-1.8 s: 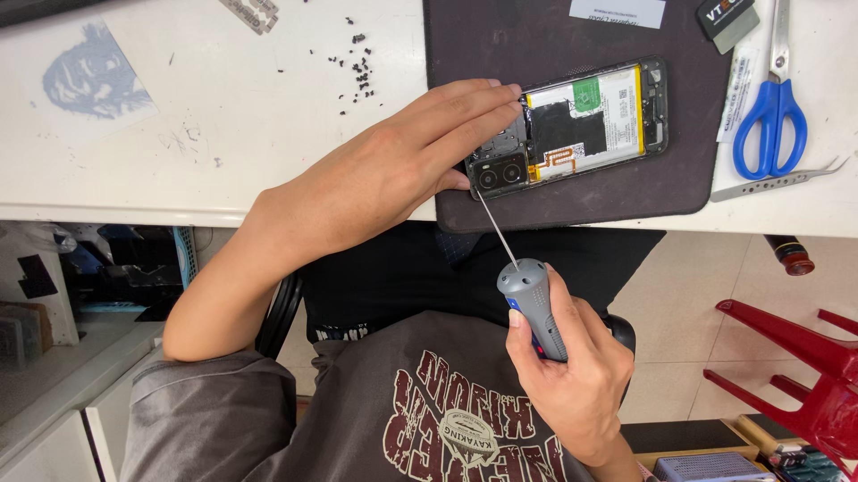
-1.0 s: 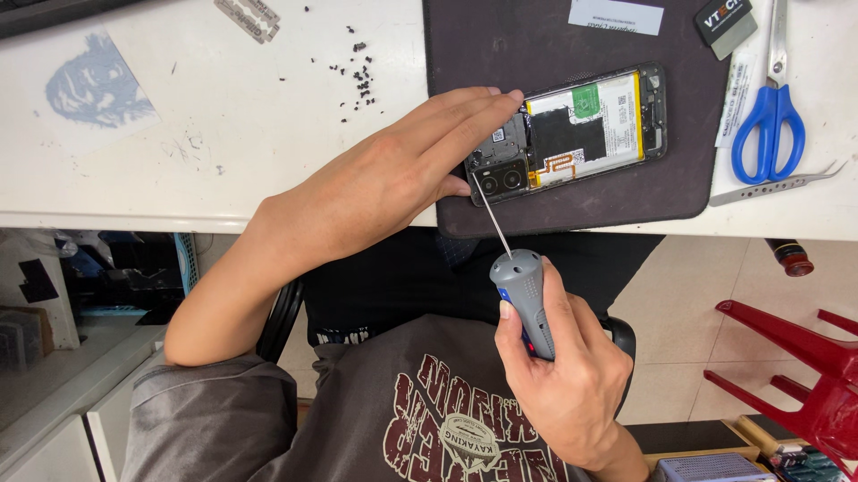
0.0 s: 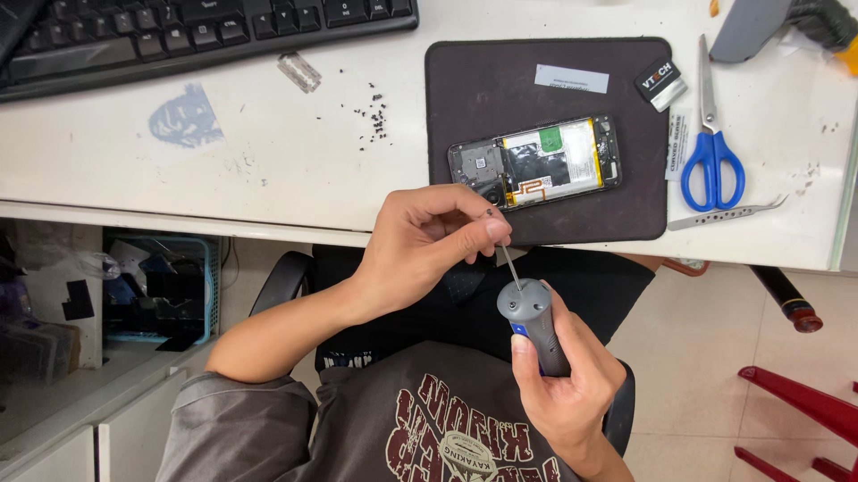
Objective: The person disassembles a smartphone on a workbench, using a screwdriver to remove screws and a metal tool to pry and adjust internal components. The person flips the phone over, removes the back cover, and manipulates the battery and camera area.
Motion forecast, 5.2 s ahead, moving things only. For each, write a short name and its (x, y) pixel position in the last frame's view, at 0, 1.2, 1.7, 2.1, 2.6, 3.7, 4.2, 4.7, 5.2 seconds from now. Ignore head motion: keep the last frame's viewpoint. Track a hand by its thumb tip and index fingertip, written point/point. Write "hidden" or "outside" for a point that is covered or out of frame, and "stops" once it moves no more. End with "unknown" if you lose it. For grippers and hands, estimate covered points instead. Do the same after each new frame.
black smartphone with exposed battery: (534, 163) (534, 163) (493, 125) (504, 114) (484, 55) (473, 48) (464, 50) (471, 44) (482, 44)
gray electric screwdriver: (536, 327) (599, 306) (607, 223) (635, 167) (694, 145) (641, 149) (636, 155) (631, 151) (633, 144)
left hand: (497, 228)/(503, 230) (310, 130)/(316, 81) (442, 213)/(430, 102) (448, 216)/(444, 117) (403, 89)/(416, 54) (418, 74)/(445, 22) (416, 69)/(443, 27) (416, 69)/(441, 28) (421, 101)/(445, 13)
right hand: (521, 327)/(546, 285) (584, 305)/(609, 273) (603, 241)/(605, 187) (618, 180)/(628, 120) (676, 150)/(676, 126) (631, 155)/(639, 119) (627, 161)/(630, 126) (622, 157)/(627, 125) (625, 150)/(628, 119)

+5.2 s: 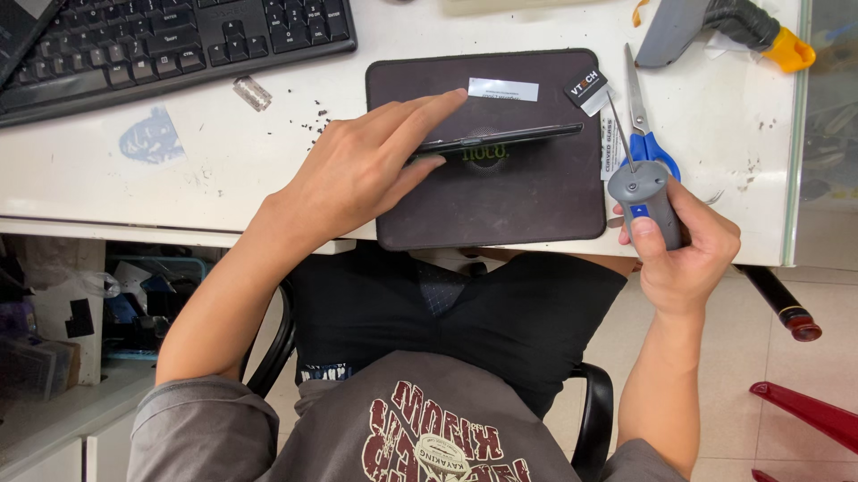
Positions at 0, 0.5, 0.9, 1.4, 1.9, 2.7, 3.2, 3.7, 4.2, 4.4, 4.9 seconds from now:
black smartphone with exposed battery: (485, 139) (480, 160) (515, 148) (536, 147) (536, 153) (534, 156) (536, 160) (531, 162) (511, 164) (503, 166) (478, 175)
gray electric screwdriver: (648, 204) (647, 201) (621, 218) (605, 201) (607, 204) (614, 214) (618, 216) (614, 207) (648, 225) (740, 217) (719, 167)
left hand: (435, 162)/(456, 90) (438, 206)/(441, 101) (450, 186)/(444, 58) (465, 189)/(464, 64) (464, 194)/(467, 71) (464, 197)/(469, 69) (465, 200)/(475, 73) (466, 193)/(470, 72) (457, 198)/(459, 90) (460, 200)/(461, 123) (475, 228)/(471, 160)
right hand: (638, 210)/(643, 177) (627, 201)/(651, 169) (613, 215)/(614, 169) (594, 202)/(584, 143) (595, 205)/(583, 149) (597, 219)/(588, 166) (600, 222)/(589, 166) (600, 206)/(591, 156) (684, 207)/(635, 189) (721, 214)/(734, 188) (710, 185)/(756, 155)

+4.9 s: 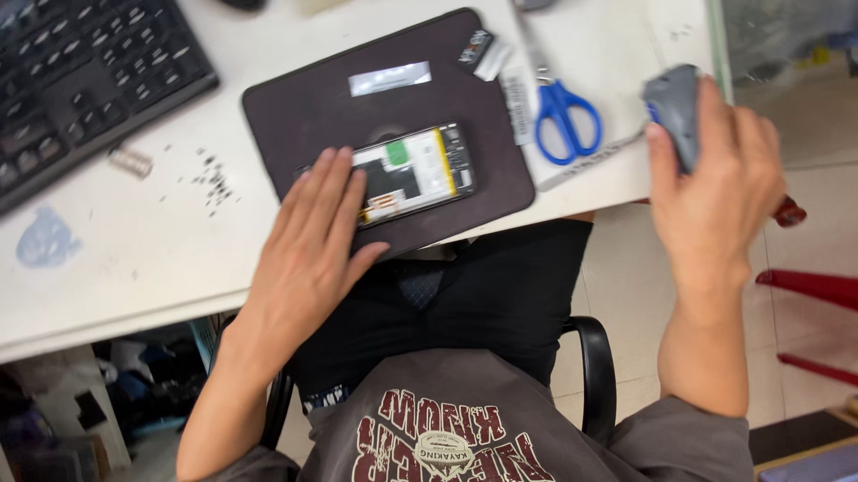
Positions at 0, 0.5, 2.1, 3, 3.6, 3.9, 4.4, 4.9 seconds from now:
black smartphone with exposed battery: (391, 178) (403, 190) (403, 190) (403, 190) (403, 190) (403, 190) (403, 190) (507, 172)
gray electric screwdriver: (676, 114) (688, 84) outside stops
silver craft knife: hidden hidden hidden hidden hidden hidden outside (841, 393)
left hand: (386, 246)/(358, 171) (396, 282)/(397, 243) (723, 376)/(753, 366) (710, 372)/(739, 360) (718, 372)/(750, 360) (721, 373)/(749, 360) (754, 401)/(795, 391) (548, 235)/(576, 183)
right hand: (661, 142)/(707, 96) (680, 132)/(757, 90) unknown

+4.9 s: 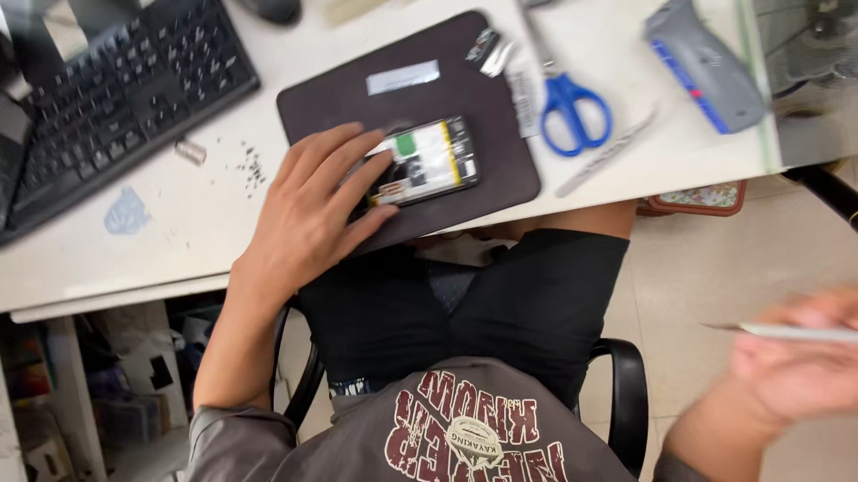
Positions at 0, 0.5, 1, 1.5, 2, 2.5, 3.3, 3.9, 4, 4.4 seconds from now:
black smartphone with exposed battery: (402, 166) (362, 152) (343, 153) (352, 155) (345, 157) (338, 155) (332, 152) stops
silver craft knife: (798, 332) (520, 118) (520, 114) (502, 119) (496, 116) (498, 113) (479, 114) (445, 129) (463, 124) (462, 132)
left hand: (392, 210)/(389, 157) (357, 192)/(350, 139) (363, 179)/(383, 146) (359, 186)/(395, 153) (360, 188)/(389, 157) (359, 186)/(386, 155) (359, 189)/(385, 157) (353, 197)/(353, 141) (329, 207)/(316, 141) (303, 220)/(292, 165)
right hand: (857, 305)/(820, 299) (485, 128)/(579, 45) (473, 121)/(604, 52) (468, 129)/(539, 55) (465, 135)/(520, 69) (481, 140)/(515, 81) (455, 132)/(486, 81) (429, 145)/(455, 100) (439, 139)/(474, 92) (438, 145)/(471, 110)

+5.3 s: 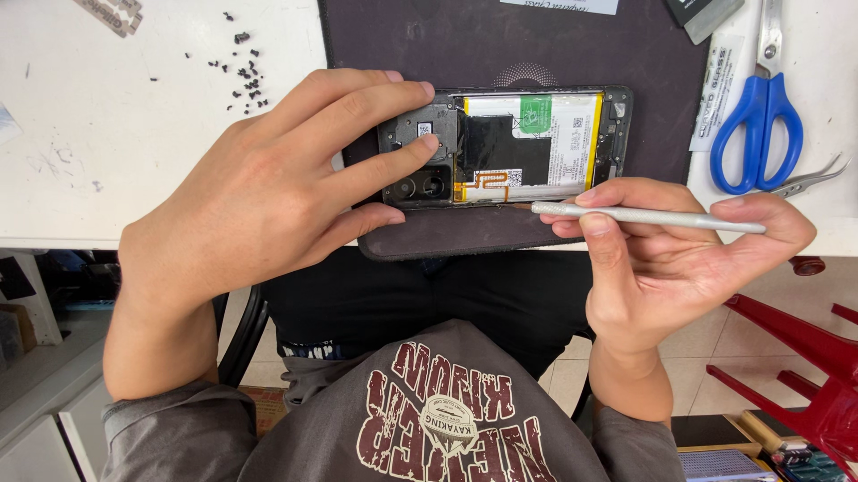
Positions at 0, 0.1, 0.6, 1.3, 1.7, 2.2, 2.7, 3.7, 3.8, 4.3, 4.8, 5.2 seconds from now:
silver craft knife: (645, 217) (641, 218) (639, 219) (637, 218) (635, 213) (644, 209) (644, 204) (634, 210) (626, 210) (633, 209) (628, 217) (610, 224)
right hand: (594, 196)/(687, 207) (592, 198)/(683, 209) (590, 198)/(682, 208) (585, 199)/(679, 206) (583, 196)/(677, 202) (597, 194)/(706, 198) (595, 191)/(708, 185) (584, 196)/(691, 193) (580, 194)/(685, 190) (585, 197)/(689, 196) (579, 203)/(685, 198) (559, 206)/(649, 211)

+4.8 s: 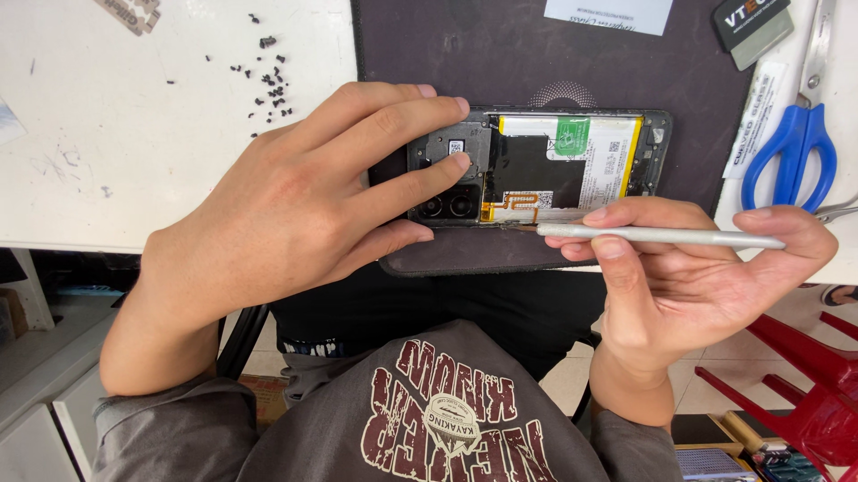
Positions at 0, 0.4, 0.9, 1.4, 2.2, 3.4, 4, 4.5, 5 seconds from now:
black smartphone with exposed battery: (536, 169) (538, 171) (543, 171) (544, 171) (553, 191) (560, 195) (552, 196) (545, 195) (544, 193)
silver craft knife: (657, 236) (641, 244) (619, 262) (631, 255) (565, 274) (540, 300) (515, 321) (506, 327) (522, 324)
left hand: (417, 241)/(456, 163) (418, 241)/(458, 164) (420, 240)/(461, 164) (409, 236)/(463, 160) (402, 193)/(480, 165) (408, 193)/(489, 171) (411, 193)/(486, 169) stops
right hand: (605, 220)/(717, 219) (586, 224)/(684, 232) (579, 232)/(668, 258) (579, 232)/(673, 252) (530, 250)/(621, 276) (511, 270)/(594, 320) (490, 279)/(560, 345) (482, 280)/(550, 344) (499, 284)/(569, 346)

